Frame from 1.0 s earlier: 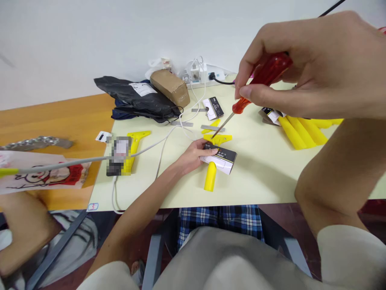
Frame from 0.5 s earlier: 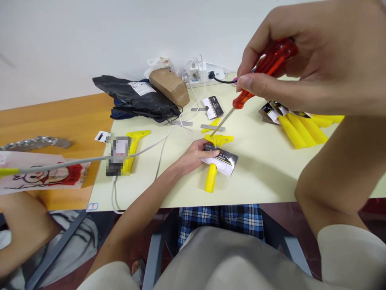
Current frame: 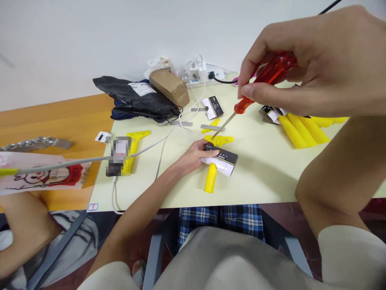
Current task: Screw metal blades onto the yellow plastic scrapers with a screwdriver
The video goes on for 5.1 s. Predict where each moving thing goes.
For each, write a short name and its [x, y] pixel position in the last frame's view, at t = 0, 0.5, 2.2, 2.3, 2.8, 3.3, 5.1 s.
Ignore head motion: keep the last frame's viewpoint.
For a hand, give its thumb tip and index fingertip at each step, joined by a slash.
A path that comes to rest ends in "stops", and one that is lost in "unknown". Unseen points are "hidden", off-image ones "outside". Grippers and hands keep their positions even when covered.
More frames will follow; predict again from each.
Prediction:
red-handled screwdriver: [252, 94] [253, 93] hidden [254, 103] [251, 99] [253, 103] hidden
right hand: [252, 89]/[247, 84] [254, 82]/[248, 81] unknown

